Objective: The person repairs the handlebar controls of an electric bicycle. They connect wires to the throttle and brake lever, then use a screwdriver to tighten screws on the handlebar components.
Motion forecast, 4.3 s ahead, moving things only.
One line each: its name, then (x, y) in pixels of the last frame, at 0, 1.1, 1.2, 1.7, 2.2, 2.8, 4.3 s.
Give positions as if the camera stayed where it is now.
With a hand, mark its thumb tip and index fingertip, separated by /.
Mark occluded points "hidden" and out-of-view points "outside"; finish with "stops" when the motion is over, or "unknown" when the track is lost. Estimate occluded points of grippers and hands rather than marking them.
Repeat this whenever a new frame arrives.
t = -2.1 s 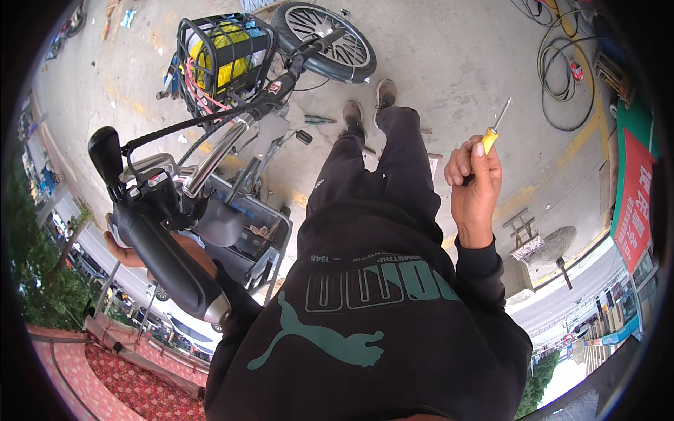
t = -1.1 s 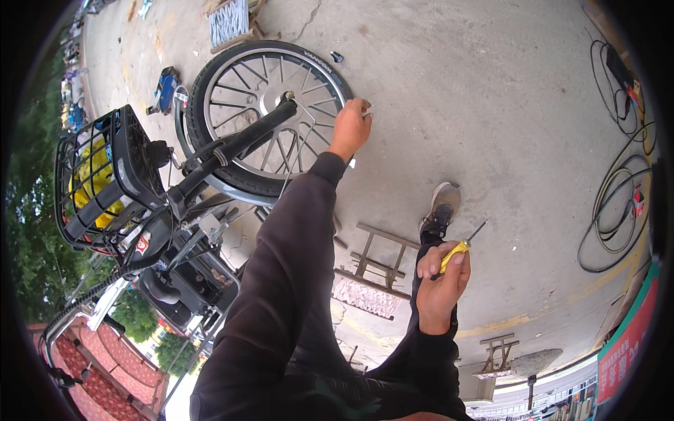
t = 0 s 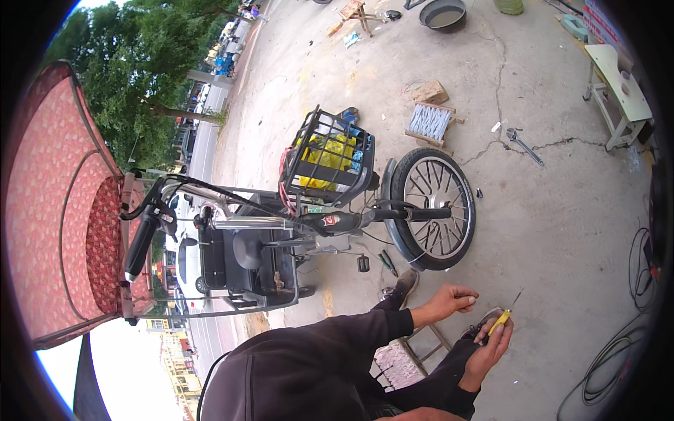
yellow-handled screwdriver: (502, 319) (215, 360) (207, 362) (207, 321) (209, 290) (216, 270) (171, 264)
small metal screw: hidden (186, 312) (192, 319) (177, 285) (169, 255) hidden hidden
left hand: (473, 298)/(476, 297) (179, 305)/(190, 308) (181, 310)/(198, 312) (170, 281)/(180, 280) (167, 268)/(180, 256) (184, 226)/(136, 195) (182, 217)/(146, 189)
right hand: (502, 323)/(499, 311) (220, 374)/(216, 366) (218, 379)/(202, 372) (206, 339)/(214, 329) (206, 307)/(217, 293) (210, 290)/(227, 275) (171, 286)/(164, 290)

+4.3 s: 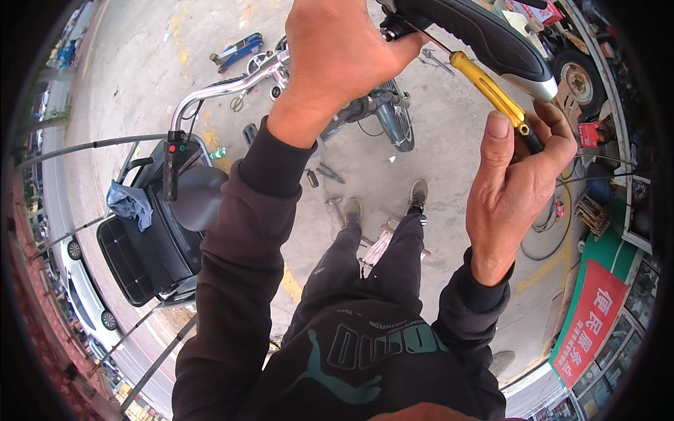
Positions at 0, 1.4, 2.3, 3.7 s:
yellow-handled screwdriver: (479, 78) (484, 71) (488, 67) (481, 59)
left hand: (409, 20)/outside (409, 14)/outside (422, 32)/(397, 19) (411, 21)/(389, 11)
right hand: (488, 115)/(528, 107) (507, 97)/(520, 100) (500, 91)/(533, 88) (490, 77)/(526, 88)

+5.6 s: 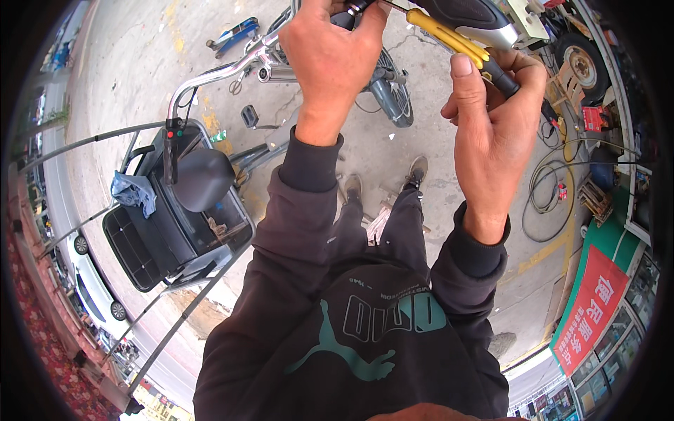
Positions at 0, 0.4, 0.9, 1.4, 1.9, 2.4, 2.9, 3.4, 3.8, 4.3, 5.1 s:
right hand: (459, 48)/(480, 57) (458, 47)/(477, 62) (456, 43)/(471, 77) (456, 43)/(473, 74) (454, 43)/(474, 68) (462, 50)/(491, 58) (457, 52)/(491, 49) (458, 53)/(487, 57) (459, 49)/(479, 49) (452, 48)/(483, 49) (442, 53)/(481, 49)

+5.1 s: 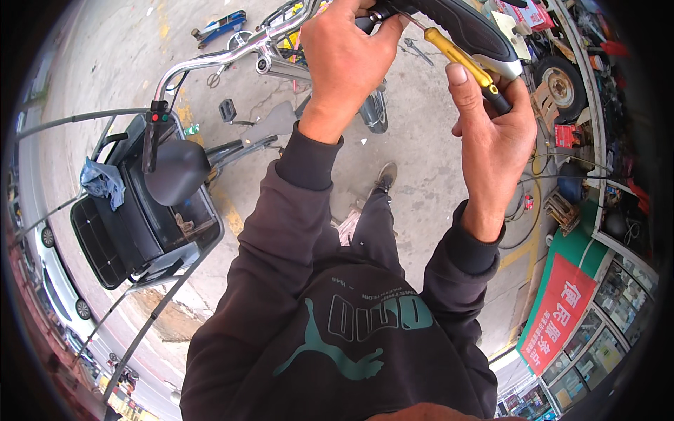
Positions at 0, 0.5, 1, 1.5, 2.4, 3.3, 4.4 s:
yellow-handled screwdriver: (451, 52) (450, 54) (447, 53) (447, 56) (468, 160) (484, 162) (460, 154)
left hand: (401, 13)/(380, 6) (400, 15)/(380, 6) (409, 23)/(382, 12) (403, 24)/(376, 11) (368, 29)/outside (344, 43)/outside (469, 134)/(462, 129)
right hand: (451, 70)/(481, 71) (454, 77)/(471, 81) (459, 76)/(465, 75) (460, 74)/(457, 98) (485, 167)/(471, 169) (499, 162)/(479, 167) (455, 155)/(456, 142)

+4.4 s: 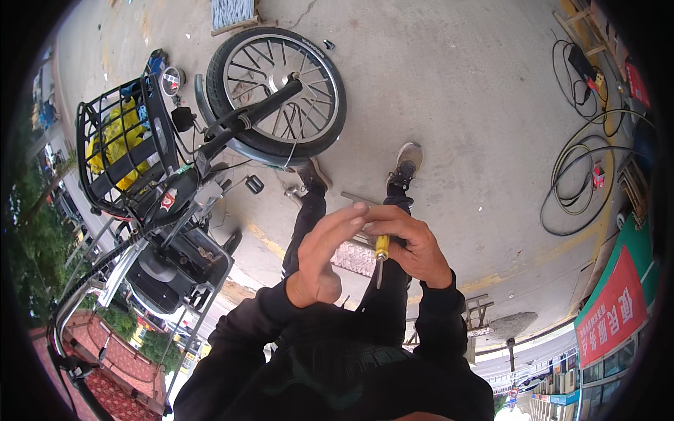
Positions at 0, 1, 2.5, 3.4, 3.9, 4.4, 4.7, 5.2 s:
yellow-handled screwdriver: (382, 247) (438, 116) (177, 354) (175, 370) (130, 396) (113, 400) (114, 399) (119, 401)
small metal screw: hidden hidden (146, 365) (138, 362) (83, 363) (67, 358) (68, 358) hidden
left hand: (336, 274)/(358, 220) (362, 32)/(356, 32) (139, 361)/(141, 366) (132, 361)/(134, 365) (85, 360)/(81, 364) (68, 351)/(67, 357) (70, 351)/(67, 355) (60, 341)/(58, 345)
right hand: (377, 244)/(368, 229) (428, 121)/(425, 111) (205, 355)/(190, 360) (198, 366)/(188, 387) (141, 399)/(140, 406) (125, 408)/(121, 415) stops

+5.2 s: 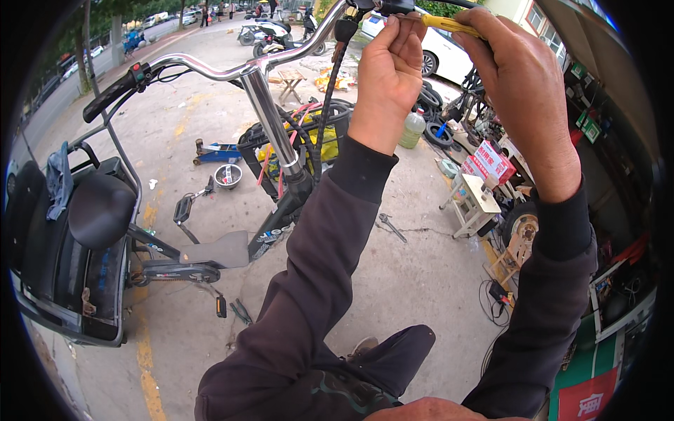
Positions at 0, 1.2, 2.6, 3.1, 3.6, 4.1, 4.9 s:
yellow-handled screwdriver: (441, 23) (432, 8) (444, 12) (445, 14) (446, 15) (450, 15) (463, 16)
right hand: (458, 32)/(467, 21) outside (466, 5)/(477, 8) outside (477, 13)/(492, 13) (471, 22)/(483, 13) (482, 31)/(489, 19)

